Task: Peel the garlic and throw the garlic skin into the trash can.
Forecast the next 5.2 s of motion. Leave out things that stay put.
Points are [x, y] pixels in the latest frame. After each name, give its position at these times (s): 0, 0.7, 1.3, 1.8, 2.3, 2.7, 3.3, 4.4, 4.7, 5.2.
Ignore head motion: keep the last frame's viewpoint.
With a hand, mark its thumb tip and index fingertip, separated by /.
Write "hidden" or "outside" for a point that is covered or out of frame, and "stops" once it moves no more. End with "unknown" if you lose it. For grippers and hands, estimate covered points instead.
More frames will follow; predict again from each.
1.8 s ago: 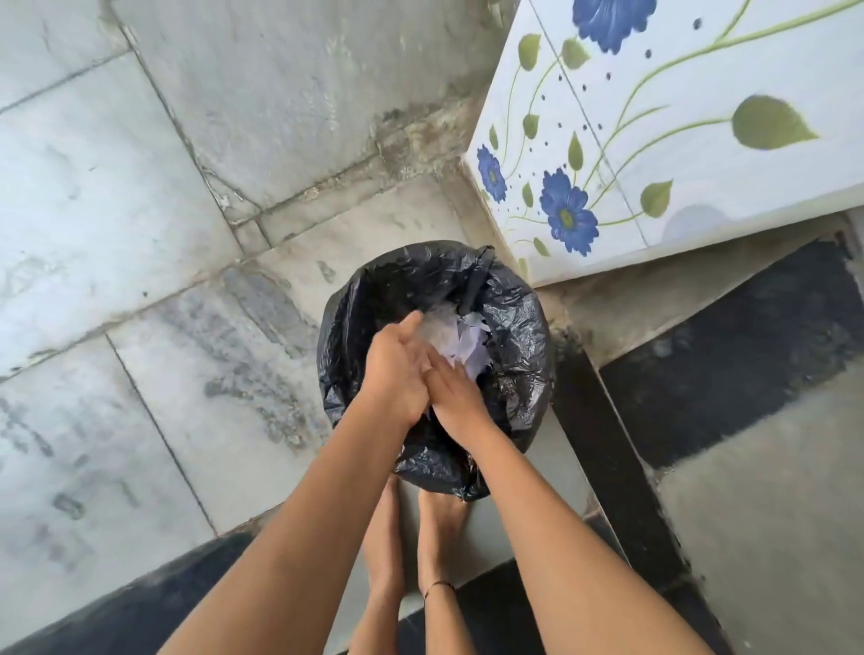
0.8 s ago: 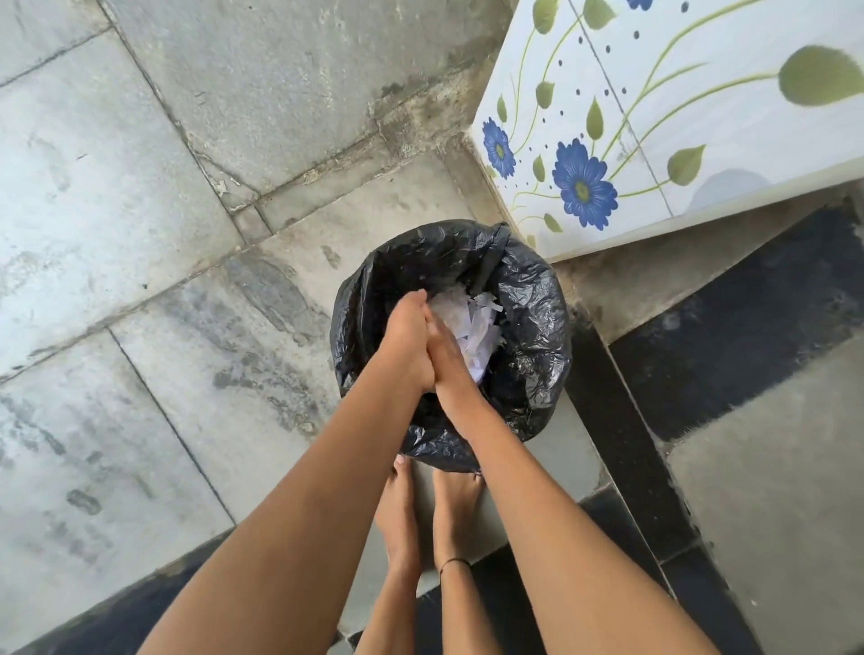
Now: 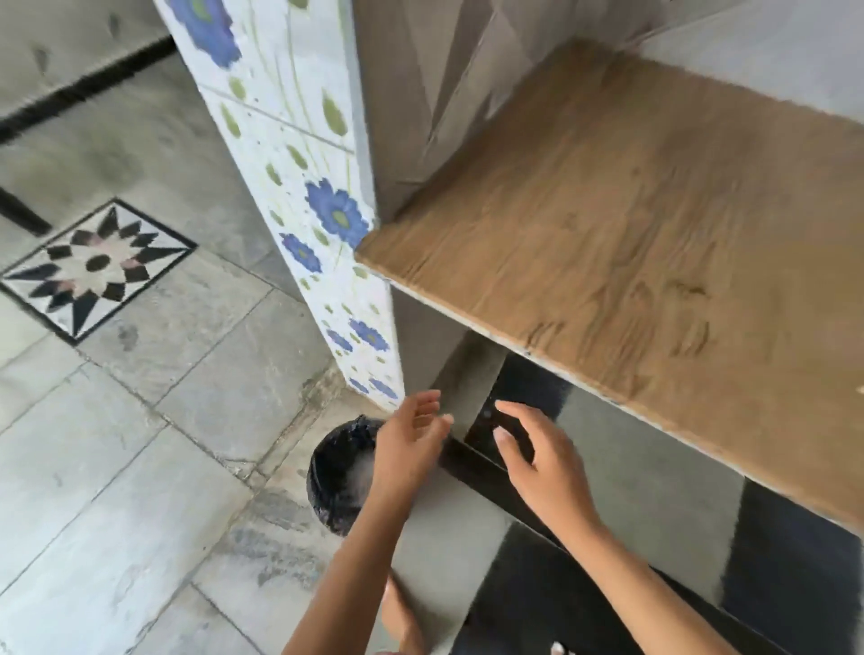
left hand: [446, 416]/[444, 395] outside outside outside outside outside outside outside outside outside
right hand: [495, 426]/[493, 404] outside outside outside outside outside outside outside outside outside

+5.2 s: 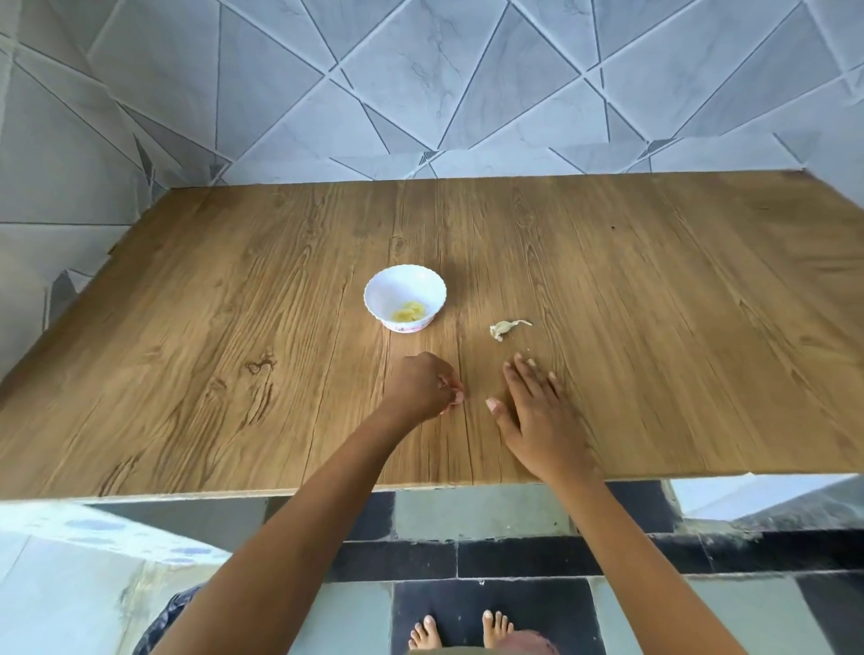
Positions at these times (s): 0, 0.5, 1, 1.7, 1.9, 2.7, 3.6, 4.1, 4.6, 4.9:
small garlic clove: [455, 396] [471, 392] [468, 388] [463, 381] [461, 385] [467, 377] [456, 373] [417, 367] [381, 372] [381, 371]
left hand: [461, 391]/[457, 387] [466, 392]/[472, 389] [466, 387]/[468, 396] [453, 382]/[461, 390] [454, 382]/[454, 395] [436, 391]/[449, 383] [447, 376]/[451, 369] [415, 369]/[413, 365] [386, 374]/[393, 366] [414, 380]/[422, 374]
right hand: [496, 397]/[506, 358] [473, 398]/[465, 389] [479, 382]/[480, 392] [476, 375]/[474, 380] [467, 384]/[464, 378] [476, 377]/[471, 373] [464, 373]/[459, 370] [458, 394]/[464, 395] [482, 385]/[471, 369] [448, 383]/[431, 362]

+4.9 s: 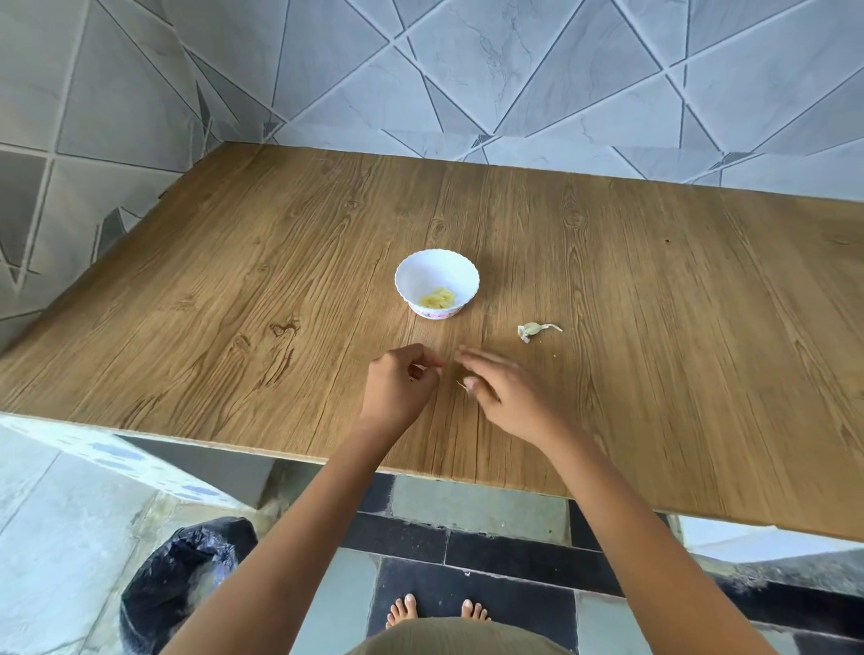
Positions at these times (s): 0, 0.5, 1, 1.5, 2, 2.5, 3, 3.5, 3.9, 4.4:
papery garlic skin pieces: [466, 385] [466, 395] [439, 373] [451, 387] [438, 383] [414, 384] [420, 387] [420, 388] [421, 395] [178, 517]
left hand: [433, 368]/[442, 363] [429, 368]/[439, 363] [442, 360]/[446, 366] [448, 359]/[479, 360] [435, 354]/[464, 354] [415, 355]/[441, 354] [417, 358]/[444, 359] [419, 359]/[442, 359] [418, 363]/[441, 360] [170, 486]/[181, 472]
right hand: [466, 377]/[453, 352] [479, 395]/[463, 394] [456, 380]/[439, 374] [493, 377]/[484, 373] [502, 396]/[495, 395] [476, 397]/[469, 378] [482, 375]/[473, 376] [435, 370]/[439, 376] [443, 376]/[434, 365] [229, 474]/[219, 466]

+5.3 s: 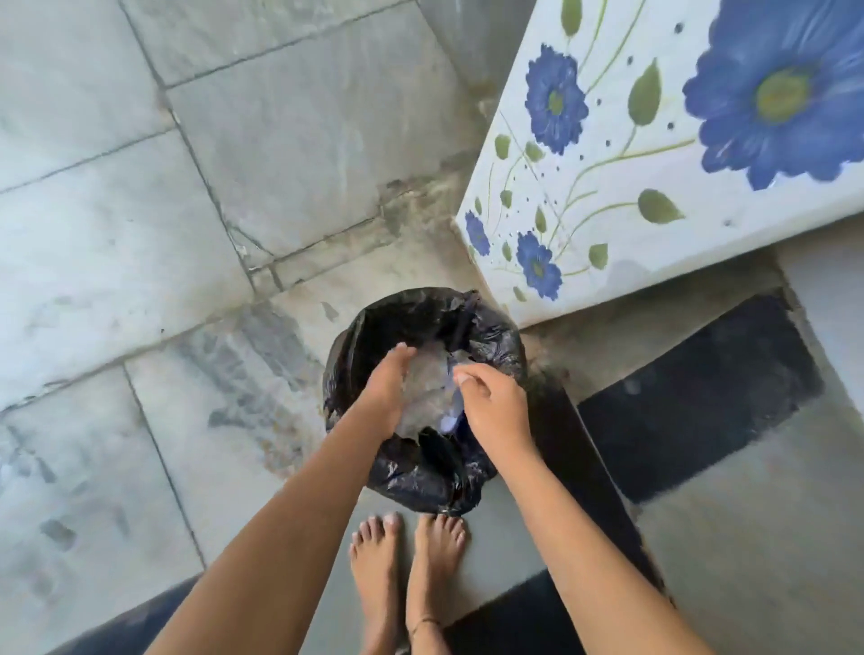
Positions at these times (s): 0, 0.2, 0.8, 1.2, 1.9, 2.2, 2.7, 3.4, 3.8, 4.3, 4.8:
left hand: [406, 353]/[426, 357] [407, 368]/[437, 368] [392, 340]/[409, 331] [415, 350]/[436, 336] unknown
right hand: [466, 376]/[452, 370] [450, 373]/[435, 357] [413, 355]/[407, 362] [462, 399]/[456, 390] unknown

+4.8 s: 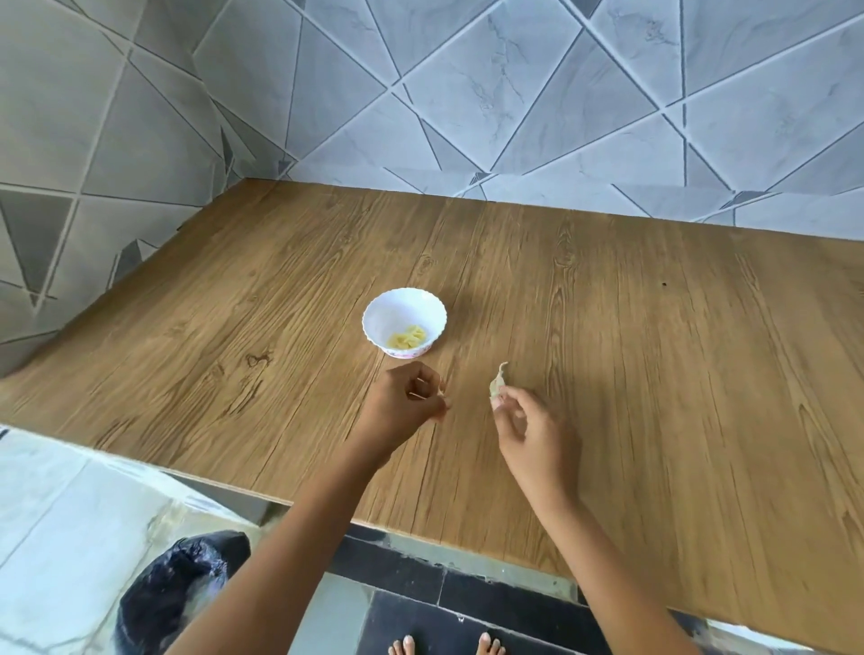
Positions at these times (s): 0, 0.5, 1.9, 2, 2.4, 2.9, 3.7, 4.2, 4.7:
slender garlic clove: [441, 394] [426, 443] [436, 423] [436, 424] [432, 427] [435, 421] [440, 427] [436, 423] [433, 423]
left hand: [444, 402]/[439, 395] [425, 430]/[427, 443] [426, 418]/[422, 430] [431, 423]/[427, 442] [431, 414]/[422, 427] [430, 414]/[425, 424] [435, 430]/[442, 425] [429, 419]/[434, 411] [422, 420]/[426, 410]
right hand: [496, 398]/[499, 392] [458, 454]/[473, 421] [455, 425]/[446, 426] [459, 428]/[443, 419] [437, 437]/[426, 445] [448, 425]/[437, 435] [443, 433]/[431, 441] [440, 425]/[436, 423] [437, 434]/[432, 426]

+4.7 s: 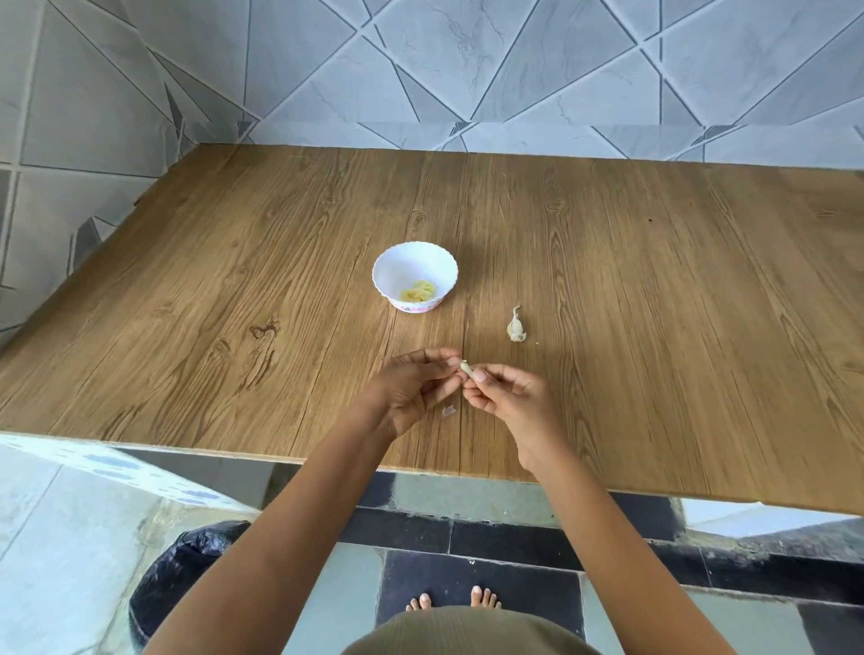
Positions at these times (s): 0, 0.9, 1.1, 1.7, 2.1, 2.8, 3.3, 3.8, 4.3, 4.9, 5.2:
slender garlic clove: [467, 367] [468, 368] [464, 366] [466, 365] [471, 365] [473, 368] [481, 363] [477, 361] [468, 356] [389, 339] [378, 345]
papery garlic skin pieces: [448, 411] [448, 411] [448, 411] [448, 411] [448, 411] [448, 411] [448, 411] [448, 411] [448, 411] [448, 411] [439, 384]
left hand: [454, 366]/[459, 356] [459, 373]/[463, 358] [456, 371]/[460, 358] [453, 362]/[446, 351] [463, 366]/[468, 358] [481, 383]/[480, 371] [464, 374]/[467, 365] [464, 366]/[472, 348] [462, 355]/[464, 351] [376, 331]/[373, 340] [367, 340]/[364, 341]
right hand: [472, 377]/[467, 369] [472, 375]/[466, 376] [474, 371]/[475, 378] [469, 369]/[459, 372] [480, 367]/[473, 373] [505, 375]/[494, 374] [497, 362]/[482, 377] [489, 351]/[478, 380] [470, 362]/[475, 355] [464, 385]/[459, 366] [461, 396]/[458, 375]

